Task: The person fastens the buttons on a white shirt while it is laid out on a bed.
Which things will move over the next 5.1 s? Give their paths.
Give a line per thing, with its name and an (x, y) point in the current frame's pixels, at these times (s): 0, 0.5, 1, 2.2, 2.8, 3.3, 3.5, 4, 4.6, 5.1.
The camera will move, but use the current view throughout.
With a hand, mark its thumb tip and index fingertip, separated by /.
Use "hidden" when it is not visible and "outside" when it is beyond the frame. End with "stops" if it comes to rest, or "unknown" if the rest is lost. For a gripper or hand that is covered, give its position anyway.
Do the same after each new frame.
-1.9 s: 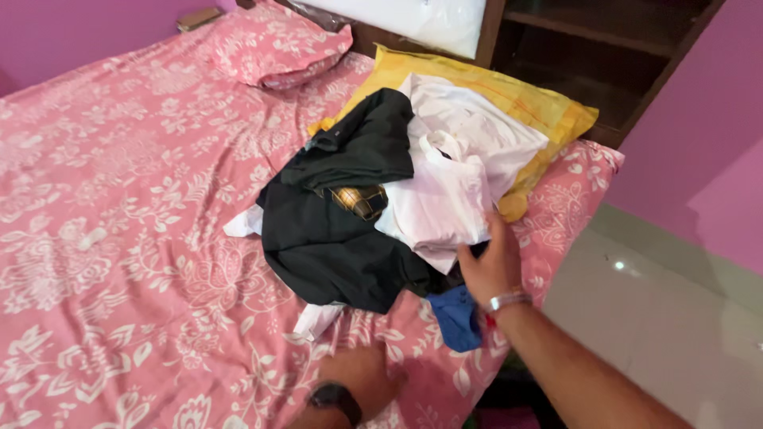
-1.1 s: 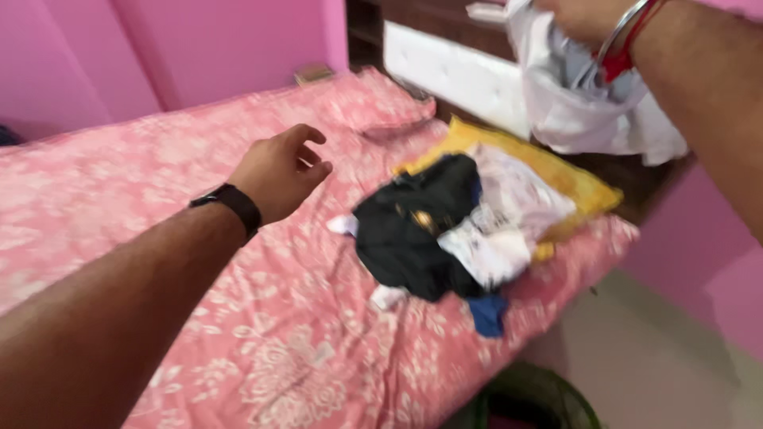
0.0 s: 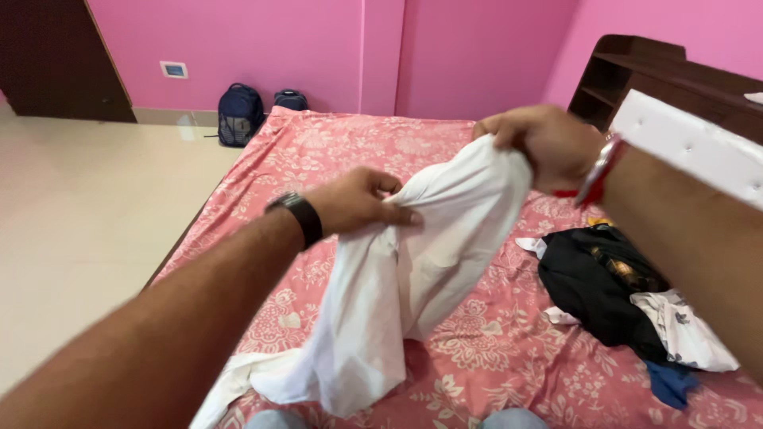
white button-up shirt: (393, 268) (420, 301) (451, 351) (466, 336) (478, 358) (479, 359) (479, 356) (473, 352) stops
left hand: (418, 222)/(405, 215) (390, 189)/(373, 193) (420, 291)/(411, 284) (440, 322)/(443, 326) (441, 316)/(440, 333) (442, 315)/(445, 321) (439, 311)/(443, 319) (438, 310)/(443, 323) (430, 305)/(443, 309) (395, 299)/(405, 311)
right hand: (492, 140)/(480, 148) (471, 164)/(469, 160) (465, 284)/(463, 255) (445, 302)/(432, 280) (452, 319)/(457, 311) (451, 316)/(451, 311) (446, 315)/(448, 309) (446, 310)/(449, 302) (450, 307)/(447, 299) (460, 302)/(463, 295)

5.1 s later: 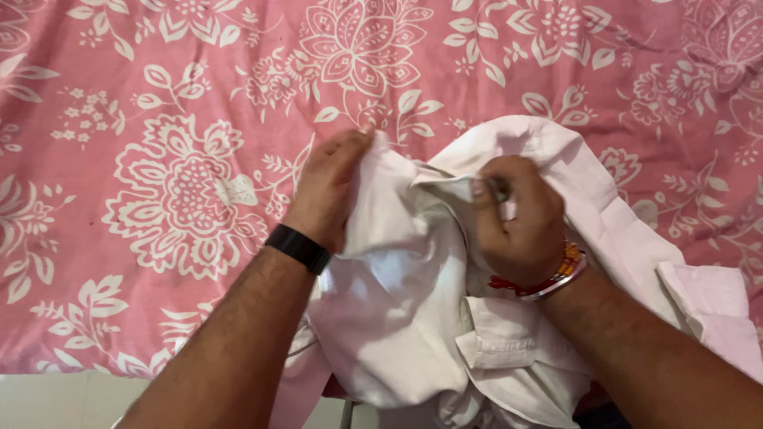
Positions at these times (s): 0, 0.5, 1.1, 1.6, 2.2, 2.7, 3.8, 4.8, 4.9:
white button-up shirt: (451, 272) (458, 280) (449, 274) (451, 275) (462, 276) (459, 277) (467, 277) (457, 258) (456, 259)
left hand: (367, 135)/(380, 157) (449, 189)/(446, 186) (423, 172)/(430, 181) (433, 180)/(437, 176) (429, 194)/(427, 184) (431, 199)/(429, 190) (468, 223)/(461, 209) (436, 181)/(438, 183) (436, 182)/(439, 186)
right hand: (474, 182)/(484, 174) (498, 149)/(518, 129) (453, 190)/(442, 171) (446, 189)/(444, 174) (442, 198)/(438, 176) (444, 198)/(444, 185) (509, 161)/(518, 142) (463, 198)/(460, 178) (461, 198)/(460, 179)

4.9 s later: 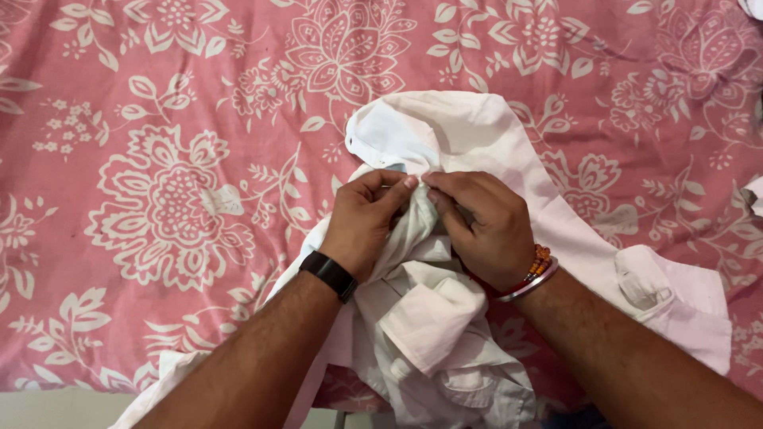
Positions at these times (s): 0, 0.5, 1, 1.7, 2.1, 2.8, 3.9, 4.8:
left hand: (411, 181)/(415, 185) (411, 190)/(415, 182) (416, 192)/(418, 187) (417, 188)/(418, 183) (412, 201)/(415, 190) (419, 202)/(417, 191) (425, 209)/(424, 201) (373, 161)/(376, 156)
right hand: (434, 196)/(431, 178) (433, 195)/(431, 184) (430, 196)/(431, 187) (431, 192)/(430, 184) (427, 207)/(423, 168) (427, 207)/(432, 192) (432, 206)/(434, 196) (507, 157)/(505, 151)

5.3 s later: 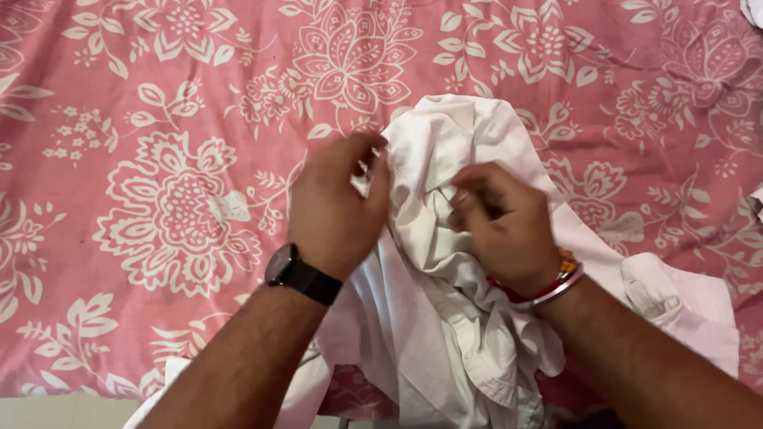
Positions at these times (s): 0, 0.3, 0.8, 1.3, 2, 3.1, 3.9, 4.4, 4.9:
white button-up shirt: (435, 256) (434, 247) (422, 233) outside outside outside outside outside outside
left hand: (373, 157)/(363, 133) (392, 207)/(350, 194) (370, 101)/(365, 109) outside outside (485, 25)/(498, 5) (493, 27)/(501, 9) (498, 17)/(500, 3) (496, 25)/(496, 14)
right hand: (467, 190)/(463, 177) (424, 245)/(433, 205) (474, 144)/(471, 115) outside outside (505, 25)/outside (503, 42)/(497, 20) (507, 29)/(510, 13) (511, 26)/(517, 10)

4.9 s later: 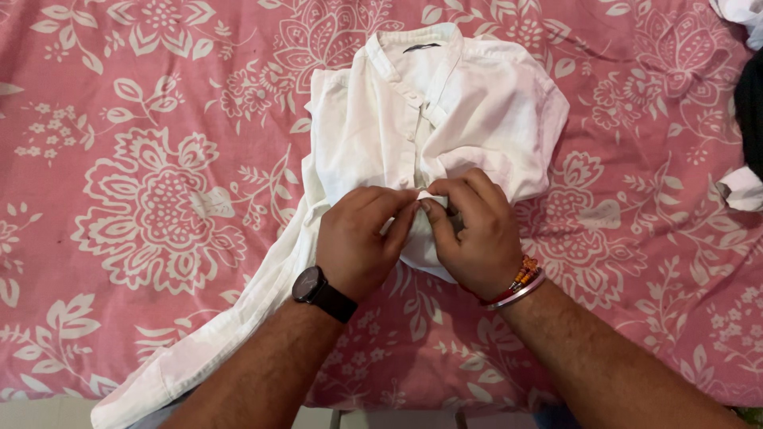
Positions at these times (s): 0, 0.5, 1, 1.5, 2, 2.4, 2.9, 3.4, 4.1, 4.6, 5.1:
white button-up shirt: (426, 149) (424, 148) (421, 153) (415, 153) (423, 183) (436, 178) (446, 169) (459, 166) (466, 168) stops
left hand: (412, 205)/(413, 196) (416, 204)/(416, 194) (383, 187)/(390, 190) (362, 184)/(350, 159) (397, 208)/(414, 195) (404, 201)/(417, 187) (421, 190)/(429, 193) (428, 195)/(434, 190) (435, 210)/(436, 197) (441, 210)/(445, 197) (444, 207)/(441, 199)
right hand: (427, 203)/(433, 191) (429, 201)/(434, 189) (433, 208)/(425, 191) (484, 179)/(487, 169) (511, 143)/(526, 103) (450, 193)/(457, 178) (447, 197)/(446, 182) (448, 207)/(450, 187) (446, 214)/(446, 195) (449, 211)/(455, 214) (451, 209)/(454, 210)

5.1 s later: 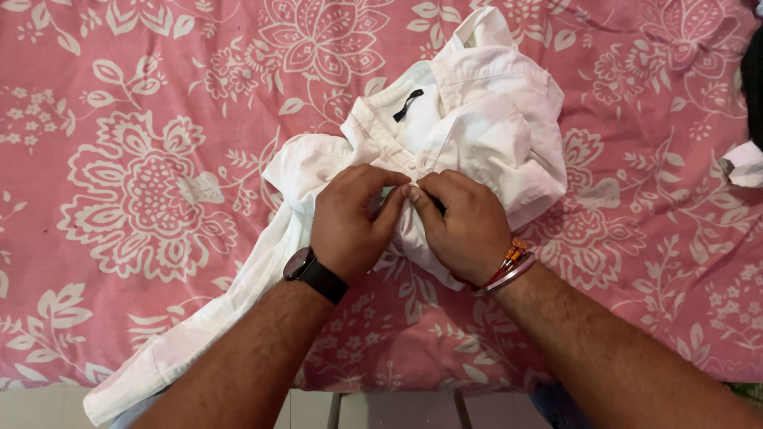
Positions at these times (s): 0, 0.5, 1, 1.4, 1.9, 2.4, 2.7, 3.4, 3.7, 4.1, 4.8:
white button-up shirt: (426, 153) (421, 155) (417, 162) (416, 167) (417, 165) (417, 169) (411, 168) (386, 138) (404, 165) (401, 151) (403, 150)
left hand: (404, 192)/(401, 184) (407, 195)/(404, 186) (410, 203)/(412, 180) (404, 206)/(405, 186) (407, 206)/(399, 197) (400, 212)/(394, 205) (401, 215)/(391, 205) (391, 190)/(394, 152) (360, 177)/(386, 170) (362, 150)/(386, 140) (380, 144)/(391, 144)
right hand: (412, 193)/(417, 194) (412, 194)/(418, 197) (416, 195)/(424, 204) (413, 201)/(419, 204) (411, 204)/(413, 200) (410, 206)/(415, 195) (425, 177)/(431, 168) (473, 116)/(480, 111) (484, 91)/(503, 51) (410, 145)/(404, 125) (397, 153)/(398, 135)

